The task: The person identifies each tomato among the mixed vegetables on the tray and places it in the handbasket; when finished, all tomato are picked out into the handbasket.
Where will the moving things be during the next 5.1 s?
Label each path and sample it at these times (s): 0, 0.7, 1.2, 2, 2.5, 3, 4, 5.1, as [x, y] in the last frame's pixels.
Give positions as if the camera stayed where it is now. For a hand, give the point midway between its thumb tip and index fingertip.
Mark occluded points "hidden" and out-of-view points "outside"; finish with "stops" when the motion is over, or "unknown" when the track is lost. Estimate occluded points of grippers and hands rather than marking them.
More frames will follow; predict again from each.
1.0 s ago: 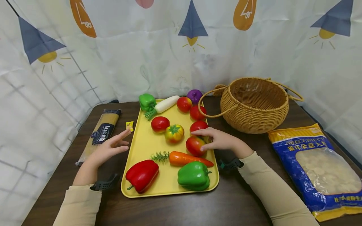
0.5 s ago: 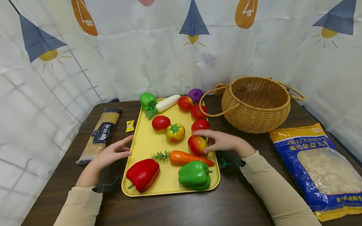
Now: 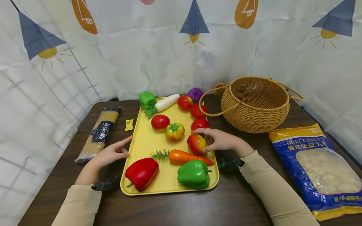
red-yellow tomato: [197, 144] [199, 142] [200, 135] [205, 131] [206, 130] [208, 128] [245, 89] [252, 94]
right hand: [192, 143] [192, 140] [196, 132] [198, 130] [200, 128] [200, 128] [240, 85] [247, 89]

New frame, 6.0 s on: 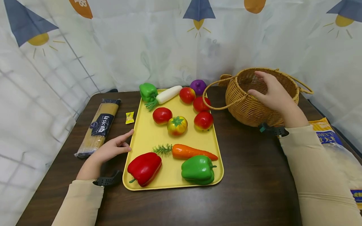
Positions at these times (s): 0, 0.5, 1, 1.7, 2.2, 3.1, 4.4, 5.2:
red-yellow tomato: [204, 121] [204, 121] [204, 121] [203, 122] [203, 123] [200, 124] [204, 120] [208, 112]
right hand: [248, 80] [203, 112] [194, 123] [197, 123] [198, 125] [195, 124] [197, 123] [203, 113]

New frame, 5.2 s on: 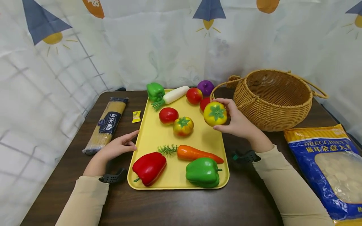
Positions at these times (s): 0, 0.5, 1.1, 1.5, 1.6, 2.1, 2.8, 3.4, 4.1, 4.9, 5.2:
red-yellow tomato: [215, 114] [235, 88] [270, 83] [267, 87] [267, 87] [264, 92] [255, 91] stops
right hand: [210, 114] [237, 88] [273, 78] [270, 82] [270, 83] [269, 82] [273, 80] [213, 99] [178, 120] [177, 127] [178, 125]

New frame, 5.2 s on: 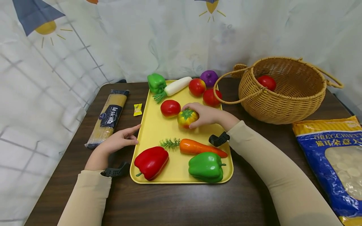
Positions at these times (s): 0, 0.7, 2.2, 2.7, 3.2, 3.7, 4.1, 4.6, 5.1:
red-yellow tomato: [188, 119] [195, 112] [285, 74] [283, 81] [283, 98] stops
right hand: [180, 119] [189, 112] [282, 71] [281, 77] [279, 76] [281, 74] [255, 93] [209, 123] [204, 113]

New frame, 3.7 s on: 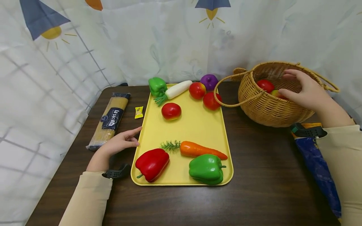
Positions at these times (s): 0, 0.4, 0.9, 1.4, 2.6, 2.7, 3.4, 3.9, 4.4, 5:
red-yellow tomato: [212, 100] [212, 100] [212, 100] [212, 100] [212, 100] [212, 100] [209, 102] [208, 105] [205, 113] [201, 119]
right hand: [279, 77] [255, 96] [209, 125] [204, 115] [206, 106] [206, 106] [205, 106] [204, 108] [200, 115] [195, 119]

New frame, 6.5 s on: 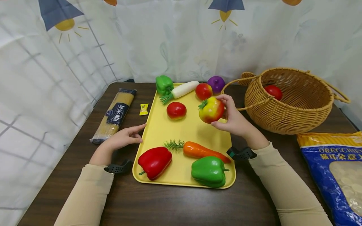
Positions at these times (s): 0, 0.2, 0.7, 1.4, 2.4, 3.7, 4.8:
red-yellow tomato: [211, 110] [211, 110] [214, 111] [212, 113] [265, 74] [282, 84] hidden
right hand: [210, 110] [208, 110] [209, 110] [207, 113] [258, 71] [280, 82] [282, 77]

